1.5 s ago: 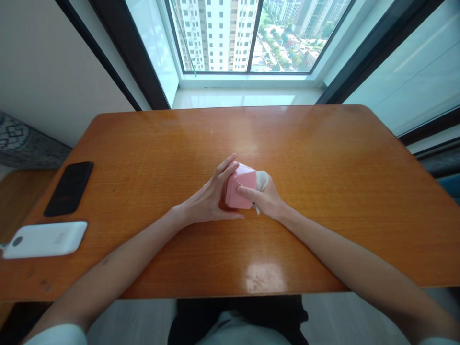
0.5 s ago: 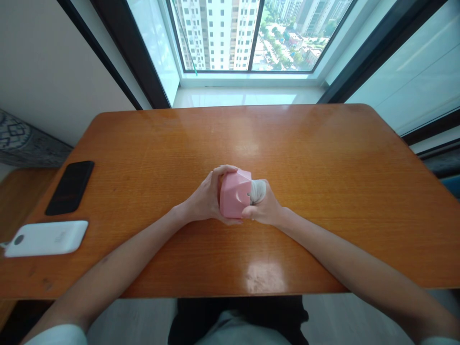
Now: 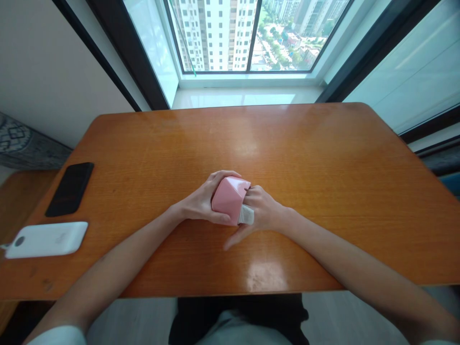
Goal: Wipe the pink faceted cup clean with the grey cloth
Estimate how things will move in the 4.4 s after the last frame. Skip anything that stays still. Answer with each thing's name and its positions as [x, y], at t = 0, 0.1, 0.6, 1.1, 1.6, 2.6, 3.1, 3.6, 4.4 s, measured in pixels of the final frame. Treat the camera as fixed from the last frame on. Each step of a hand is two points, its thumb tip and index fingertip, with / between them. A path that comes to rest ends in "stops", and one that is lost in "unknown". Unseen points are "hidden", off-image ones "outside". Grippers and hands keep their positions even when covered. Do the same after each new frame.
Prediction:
pink faceted cup: [230, 199] [230, 200] [231, 195] [235, 192] [238, 193] [232, 192] [239, 186] [239, 191] [231, 193]
grey cloth: [247, 215] [245, 217] [247, 208] [256, 184] [257, 206] [249, 204] [260, 181] [258, 204] [248, 206]
left hand: [227, 232]/[239, 178] [227, 229]/[240, 180] [224, 218]/[237, 163] [240, 226]/[232, 167] [241, 221]/[240, 172] [233, 214]/[241, 173] [234, 232]/[233, 163] [240, 222]/[240, 174] [234, 216]/[237, 173]
right hand: [223, 249]/[234, 217] [222, 247]/[230, 218] [219, 218]/[232, 215] [231, 182]/[241, 196] [239, 164]/[233, 179] [218, 214]/[233, 210] [235, 177]/[244, 197] [240, 161]/[233, 174] [222, 233]/[234, 208]

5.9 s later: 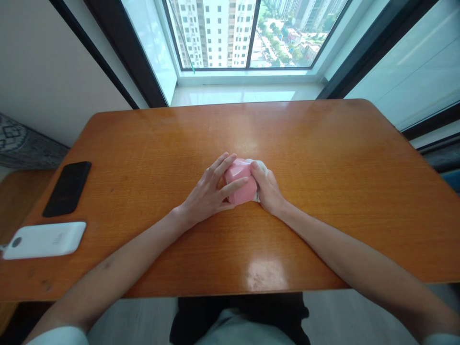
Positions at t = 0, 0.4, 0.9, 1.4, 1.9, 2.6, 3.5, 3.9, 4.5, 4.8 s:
pink faceted cup: [241, 181] [232, 187] [222, 192] [220, 193] [224, 184] [227, 186] [225, 191] [237, 188] [235, 191] [230, 192]
grey cloth: [261, 169] [253, 180] [242, 194] [239, 195] [246, 181] [247, 178] [248, 186] [253, 172] [253, 178] [252, 183]
left hand: [239, 202]/[245, 181] [236, 210]/[234, 181] [226, 212]/[230, 171] [218, 194]/[231, 171] [210, 213]/[219, 150] [232, 203]/[230, 185] [223, 218]/[239, 172] [241, 216]/[225, 177] [243, 223]/[227, 164] [234, 214]/[240, 175]
right hand: [250, 160]/[240, 174] [239, 184]/[234, 189] [237, 197]/[232, 205] [237, 193]/[231, 194] [235, 183]/[229, 180] [232, 196]/[224, 181] [241, 186]/[228, 184] [232, 183]/[229, 178] [235, 185]/[235, 186] [244, 182]/[243, 163]

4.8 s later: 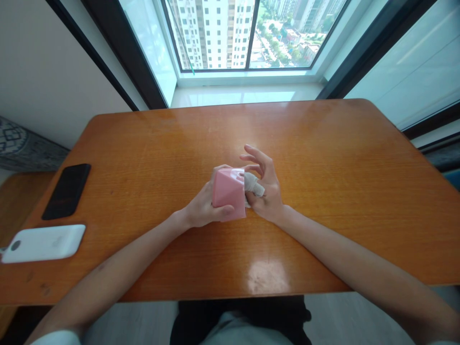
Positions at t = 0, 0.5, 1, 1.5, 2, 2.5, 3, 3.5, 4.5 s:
grey cloth: [252, 185] [252, 188] [253, 177] [252, 185] [259, 177] [254, 175] [255, 179] [255, 183] [254, 178]
left hand: [234, 216]/[240, 177] [215, 225]/[239, 169] [237, 211]/[237, 195] [235, 218]/[231, 170] [222, 233]/[219, 151] [243, 216]/[231, 181] [239, 223]/[234, 170] [222, 190]/[238, 168] [243, 222]/[229, 164]
right hand: [244, 184]/[242, 164] [243, 187]/[231, 179] [231, 189]/[228, 176] [241, 185]/[236, 178] [241, 177]/[237, 169] [231, 185]/[231, 182] [238, 181]/[235, 171] [243, 184]/[233, 174] [238, 180]/[237, 166]

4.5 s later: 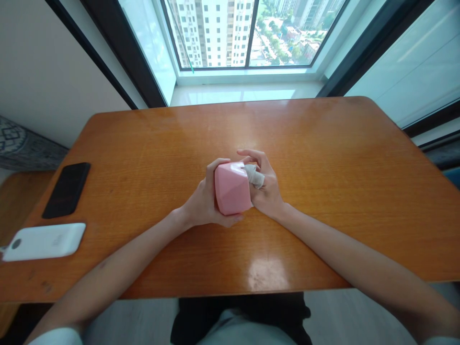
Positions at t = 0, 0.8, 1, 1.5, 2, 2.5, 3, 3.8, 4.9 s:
pink faceted cup: [233, 188] [226, 195] [228, 187] [230, 187] [228, 190] [223, 194] [225, 189] [226, 193] [238, 187]
grey cloth: [254, 176] [248, 190] [252, 183] [252, 174] [249, 181] [246, 190] [248, 184] [249, 191] [257, 198]
left hand: [243, 220]/[229, 162] [216, 173]/[240, 211] [204, 173]/[243, 174] [239, 212]/[227, 169] [233, 223]/[226, 165] [218, 200]/[241, 191] [221, 203]/[239, 178] [226, 212]/[231, 168] [234, 221]/[232, 159]
right hand: [238, 178]/[236, 164] [243, 189]/[230, 187] [242, 181]/[234, 171] [234, 179]/[232, 164] [235, 184]/[231, 164] [241, 188]/[229, 193] [239, 183]/[236, 186] [235, 197]/[242, 202] [244, 188]/[249, 192]

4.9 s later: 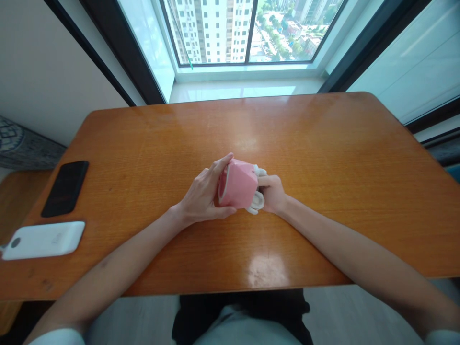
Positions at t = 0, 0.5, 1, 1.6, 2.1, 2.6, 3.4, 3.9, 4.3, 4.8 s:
pink faceted cup: [238, 184] [239, 194] [242, 196] [240, 201] [238, 200] [233, 200] [227, 195] [227, 191] [229, 189] [237, 187]
grey cloth: [257, 196] [261, 199] [263, 203] [258, 192] [257, 190] [252, 196] [245, 197] [246, 190] [248, 186] [253, 176]
left hand: [235, 219]/[231, 156] [242, 227]/[244, 185] [238, 217]/[246, 195] [240, 226]/[239, 195] [240, 236]/[233, 177] [236, 235]/[232, 174] [230, 211]/[236, 174] [229, 206]/[234, 167] [235, 227]/[225, 155] [236, 202]/[243, 182]
right hand: [244, 185]/[249, 189] [245, 185]/[248, 185] [239, 186]/[243, 190] [234, 197]/[248, 205] [238, 195]/[250, 204] [238, 197]/[242, 205] [235, 194]/[239, 201] [234, 192]/[223, 188] [235, 186]/[229, 190] [234, 178]/[245, 188]

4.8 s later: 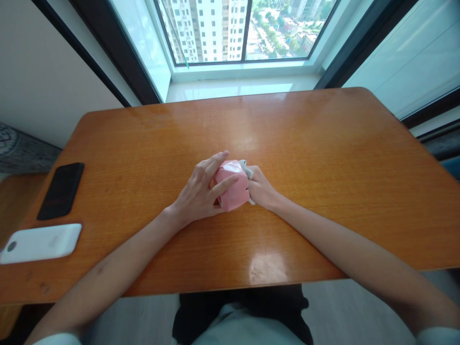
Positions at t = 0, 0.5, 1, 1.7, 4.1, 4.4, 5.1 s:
pink faceted cup: [232, 185] [231, 187] [225, 185] [239, 185] [216, 206] [218, 199] [236, 181]
grey cloth: [248, 173] [247, 175] [245, 180] [257, 170] [238, 210] [241, 198] [252, 167]
left hand: [233, 200]/[238, 180] [237, 209]/[234, 167] [235, 205]/[226, 158] [240, 210]/[230, 170] unknown
right hand: [229, 176]/[241, 186] [228, 178]/[234, 189] [231, 183]/[224, 185] [239, 177]/[251, 188] [226, 214]/[225, 214] [231, 204]/[224, 202] [238, 166]/[230, 175]

